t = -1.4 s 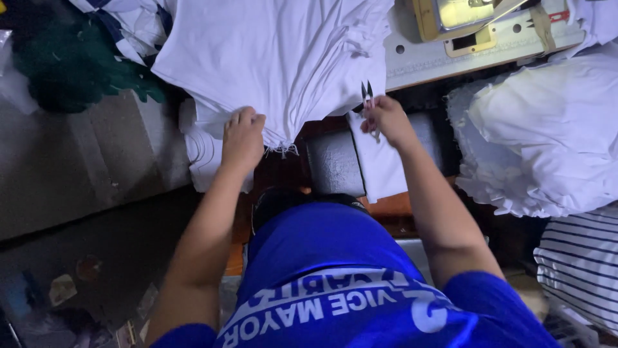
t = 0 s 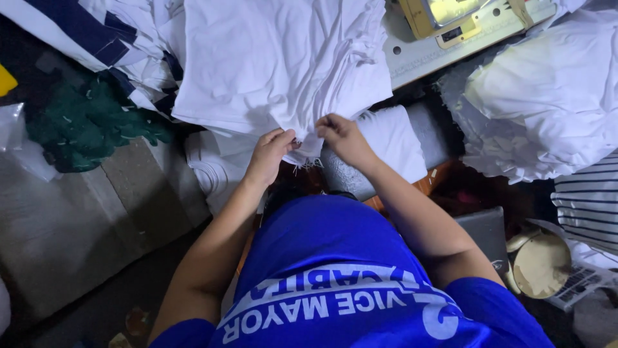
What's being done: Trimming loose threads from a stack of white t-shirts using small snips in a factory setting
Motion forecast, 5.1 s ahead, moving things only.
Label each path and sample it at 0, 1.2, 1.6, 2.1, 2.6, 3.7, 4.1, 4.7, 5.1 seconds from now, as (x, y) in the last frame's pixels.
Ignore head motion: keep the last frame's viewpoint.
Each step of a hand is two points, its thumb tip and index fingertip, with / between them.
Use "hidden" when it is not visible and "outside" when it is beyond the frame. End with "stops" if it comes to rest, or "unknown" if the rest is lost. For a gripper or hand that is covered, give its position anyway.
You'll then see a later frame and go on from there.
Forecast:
small thread snips: (324, 126) (313, 131) (318, 132) (315, 131) (320, 134) (319, 135) (310, 123) (319, 122) (317, 112)
white t-shirt: (283, 60) (288, 59) (288, 58) (289, 58) (291, 55) (289, 54) (292, 54) stops
left hand: (296, 130)/(298, 132) (291, 128)/(293, 130) (288, 127)/(292, 128) (290, 129)/(294, 130) (292, 128)/(294, 131) (284, 116)/(286, 124) (291, 118)/(292, 125) (301, 121)/(303, 121) (303, 126)/(306, 114)
right hand: (320, 128)/(316, 126) (310, 135)/(313, 127) (315, 139)/(318, 125) (311, 138)/(315, 125) (315, 139)/(319, 128) (313, 144)/(314, 132) (308, 130)/(311, 118) (310, 124)/(313, 116) (308, 116)/(311, 123)

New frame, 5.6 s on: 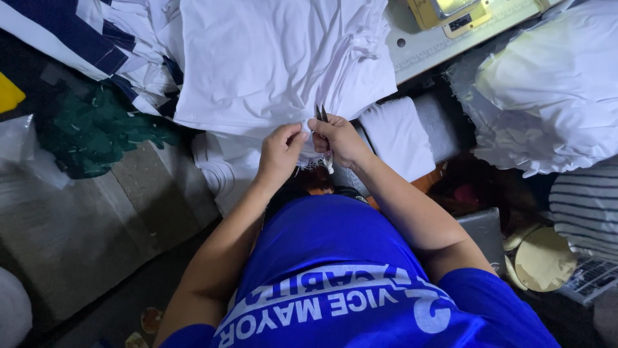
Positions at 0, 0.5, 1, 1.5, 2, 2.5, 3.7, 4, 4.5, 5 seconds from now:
small thread snips: (324, 135) (333, 148) (321, 146) (324, 119) (319, 125) (334, 130) (318, 132) (330, 135) (331, 144) (323, 150)
white t-shirt: (285, 58) (288, 54) (284, 56) (278, 52) (283, 12) stops
left hand: (306, 133)/(302, 127) (299, 126)/(304, 127) (299, 129)/(305, 129) (260, 93)/(257, 97) (292, 148)/(292, 139) (302, 129)/(306, 134) (299, 127)/(304, 130) (295, 127)/(301, 132) stops
right hand: (309, 121)/(318, 130) (323, 117)/(318, 135) (319, 132)/(314, 144) (307, 124)/(308, 117) (309, 133)/(307, 136) (316, 134)/(316, 119) (311, 136)/(313, 127) (313, 143)/(322, 125) (316, 151)/(320, 140) (312, 156)/(314, 141)

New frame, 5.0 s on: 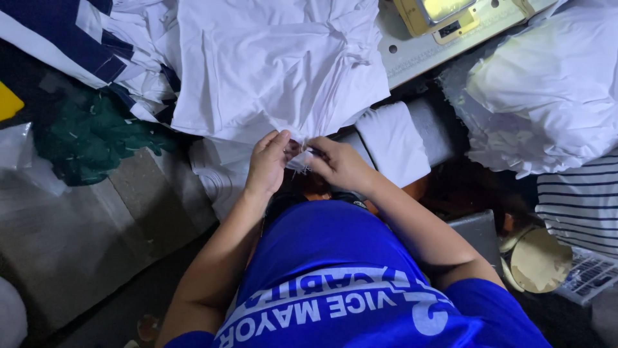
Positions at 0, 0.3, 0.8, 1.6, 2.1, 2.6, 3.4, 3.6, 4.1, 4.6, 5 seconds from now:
small thread snips: (317, 152) (321, 139) (310, 140) (317, 142) (321, 143) (328, 161) (327, 127) (324, 128) (315, 130) (293, 159) (294, 141)
white t-shirt: (280, 81) (279, 82) (280, 80) (284, 74) (280, 81) (282, 79) (273, 61) (273, 61) (273, 61) hidden hidden
white t-shirt: hidden hidden hidden hidden hidden hidden hidden hidden (274, 116) (279, 98) (270, 93)
left hand: (287, 132)/(291, 136) (286, 128)/(290, 134) (287, 131)/(288, 139) (301, 144)/(307, 132) (303, 140)/(301, 132) (299, 135)/(303, 136) (293, 137)/(299, 138) (283, 149)/(285, 167) (303, 169)/(293, 152) (210, 83)/(203, 81) (281, 165)/(280, 158)
right hand: (306, 158)/(309, 143) (315, 148)/(318, 129) (307, 147)/(308, 135) (301, 135)/(302, 126) (306, 131)/(308, 139) (317, 133)/(313, 144) (310, 127)/(318, 120) (310, 130)/(316, 123) (305, 138)/(309, 141) (290, 164)/(291, 156) (289, 151)/(291, 153)

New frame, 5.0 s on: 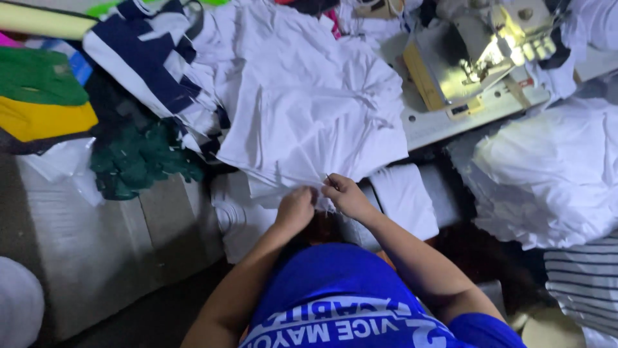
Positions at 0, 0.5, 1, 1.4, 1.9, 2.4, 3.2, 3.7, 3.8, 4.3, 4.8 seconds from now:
small thread snips: (329, 182) (328, 176) (345, 193) (354, 185) (342, 188) (339, 184) (339, 182) (338, 181) (339, 181) (342, 206) (340, 173)
white t-shirt: (314, 140) (310, 146) (315, 137) (329, 139) stops
left hand: (312, 203)/(312, 196) (329, 191)/(324, 192) (330, 183)/(329, 189) (322, 170)/(322, 176) (323, 172)/(322, 181) (317, 171)/(319, 174) (312, 167)/(314, 172) (314, 165)/(315, 171) (314, 167)/(316, 172) (311, 168)/(314, 171) (326, 179)/(334, 168)
right hand: (324, 190)/(325, 192) (321, 181)/(320, 177) (336, 195)/(339, 188) (346, 188)/(345, 183) (333, 192)/(331, 192) (335, 191)/(339, 176) (336, 190)/(340, 177) (334, 187)/(338, 176) (334, 187)/(338, 175) (333, 207)/(334, 196) (326, 175)/(330, 172)

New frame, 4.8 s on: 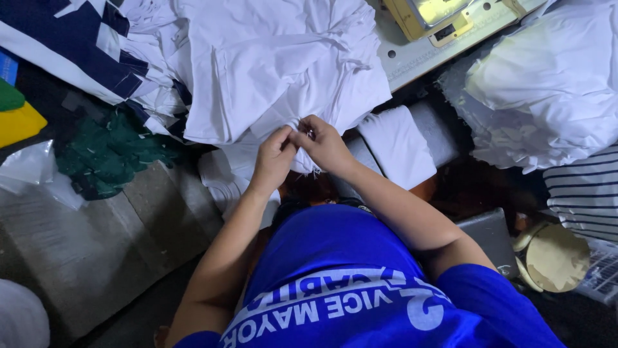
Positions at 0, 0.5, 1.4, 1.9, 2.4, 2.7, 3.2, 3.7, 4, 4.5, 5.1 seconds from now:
small thread snips: (309, 130) (319, 142) (321, 160) (328, 125) (303, 155) (318, 148) (339, 131) (321, 147) (322, 151) (326, 140) (315, 140)
white t-shirt: (290, 95) (288, 92) (291, 93) (291, 90) (283, 70) (283, 70) (283, 70) hidden hidden hidden hidden
white t-shirt: hidden hidden hidden hidden (297, 127) (295, 119) (295, 109) (297, 106) (297, 108) (293, 103) (295, 101)
left hand: (296, 139)/(301, 126) (303, 140)/(300, 135) (299, 138)/(302, 141) (303, 168)/(285, 191) (205, 75)/(182, 61) (275, 145)/(280, 144) (300, 135)/(300, 146) (298, 131)/(291, 148) (297, 136)/(295, 151) (288, 129)/(288, 137) (289, 129)/(288, 139)
right hand: (293, 135)/(299, 131) (304, 129)/(308, 137) (309, 141)/(308, 151) (314, 126)/(316, 129) (298, 162)/(300, 151) (310, 152)/(308, 146) (325, 133)/(323, 128) (312, 148)/(313, 146) (311, 153)/(318, 147) (320, 146)/(321, 135) (310, 146)/(312, 135)

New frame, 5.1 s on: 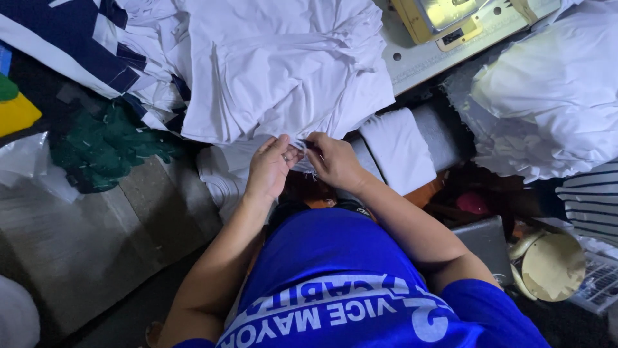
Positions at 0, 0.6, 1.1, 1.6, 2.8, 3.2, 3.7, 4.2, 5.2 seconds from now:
small thread snips: (313, 146) (314, 147) (314, 146) (315, 147) (312, 143) (306, 143) (303, 148) (315, 143) (306, 135)
left hand: (287, 134)/(285, 144) (287, 135)/(286, 147) (285, 133)/(281, 147) (287, 134)/(284, 151) (274, 129)/(272, 143) (276, 131)/(274, 146) (280, 132)/(280, 145) (275, 127)/(272, 145) (290, 133)/(297, 137)
right hand: (308, 151)/(310, 140) (309, 154)/(312, 140) (312, 155)/(316, 141) (310, 155)/(314, 142) (307, 151)/(310, 134) (305, 150)/(307, 139) (301, 152)/(300, 137) (309, 152)/(312, 136) (294, 143)/(303, 133)

